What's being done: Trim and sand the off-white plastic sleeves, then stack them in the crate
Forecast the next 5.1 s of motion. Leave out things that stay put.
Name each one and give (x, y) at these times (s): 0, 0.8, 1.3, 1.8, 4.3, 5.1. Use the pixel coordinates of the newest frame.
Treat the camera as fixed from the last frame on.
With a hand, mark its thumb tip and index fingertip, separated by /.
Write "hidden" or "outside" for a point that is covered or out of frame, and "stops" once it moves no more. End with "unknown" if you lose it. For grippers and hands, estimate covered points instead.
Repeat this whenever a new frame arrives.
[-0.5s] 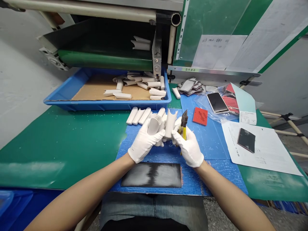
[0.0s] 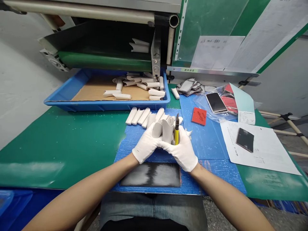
yellow-handled cutting pliers: (184, 124) (187, 121) (183, 124) (179, 127) (196, 121) (197, 116)
off-white plastic sleeve: (157, 130) (150, 124) (159, 131) (159, 131) (139, 118) hidden
off-white plastic sleeve: (164, 125) (158, 127) (163, 129) (167, 131) (146, 109) hidden
left hand: (174, 138)/(169, 117) (160, 125)/(161, 111) (159, 125)/(167, 120) (159, 127)/(165, 120) (151, 118)/(143, 108) (142, 110)/(133, 99)

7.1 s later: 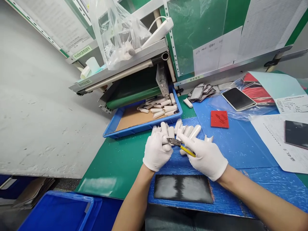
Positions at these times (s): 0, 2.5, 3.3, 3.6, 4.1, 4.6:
yellow-handled cutting pliers: (181, 146) (194, 135) (193, 134) (192, 135) (192, 135) (199, 140)
off-white plastic sleeve: (165, 138) (175, 143) (177, 143) (175, 143) (176, 142) (173, 147)
off-white plastic sleeve: (167, 147) (182, 141) (185, 141) (183, 142) (183, 142) (185, 147)
left hand: (166, 143)/(168, 138) (174, 138)/(172, 126) (181, 148)/(180, 135) (185, 151)/(179, 134) (179, 141)/(177, 130) (176, 137)/(174, 130)
right hand: (188, 149)/(177, 132) (184, 138)/(188, 141) (183, 146)/(185, 137) (182, 145)/(186, 143) (181, 144)/(183, 137) (182, 151)/(183, 141)

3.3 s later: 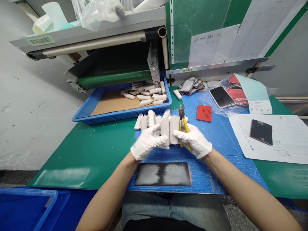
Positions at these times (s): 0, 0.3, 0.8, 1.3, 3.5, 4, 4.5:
yellow-handled cutting pliers: (183, 123) (181, 125) (181, 124) (189, 129) (203, 110) (203, 109) (171, 128)
left hand: (170, 137)/(169, 124) (173, 140)/(167, 123) (168, 129)/(165, 119) (166, 126)/(163, 119) (149, 103)/(144, 93) (156, 100)/(150, 97) (152, 128)/(153, 126)
right hand: (172, 135)/(173, 127) (171, 134)/(174, 132) (170, 133)/(172, 127) (171, 139)/(172, 130) (195, 109)/(193, 114) (195, 113)/(194, 115) (177, 134)/(171, 117)

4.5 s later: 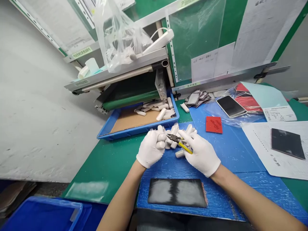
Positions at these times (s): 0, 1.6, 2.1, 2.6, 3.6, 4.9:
yellow-handled cutting pliers: (179, 142) (183, 144) (188, 139) (194, 135) (187, 140) (192, 136)
off-white plastic sleeve: (161, 137) (157, 136) (170, 143) (174, 143) (172, 150) hidden
off-white plastic sleeve: (160, 145) (159, 144) (170, 143) (182, 142) (179, 147) (180, 144)
left hand: (161, 142)/(162, 140) (166, 141)/(159, 134) (180, 163)/(170, 142) (178, 148)/(171, 141) (173, 144)/(176, 136) unknown
right hand: (186, 148)/(179, 131) (176, 149)/(175, 148) unknown

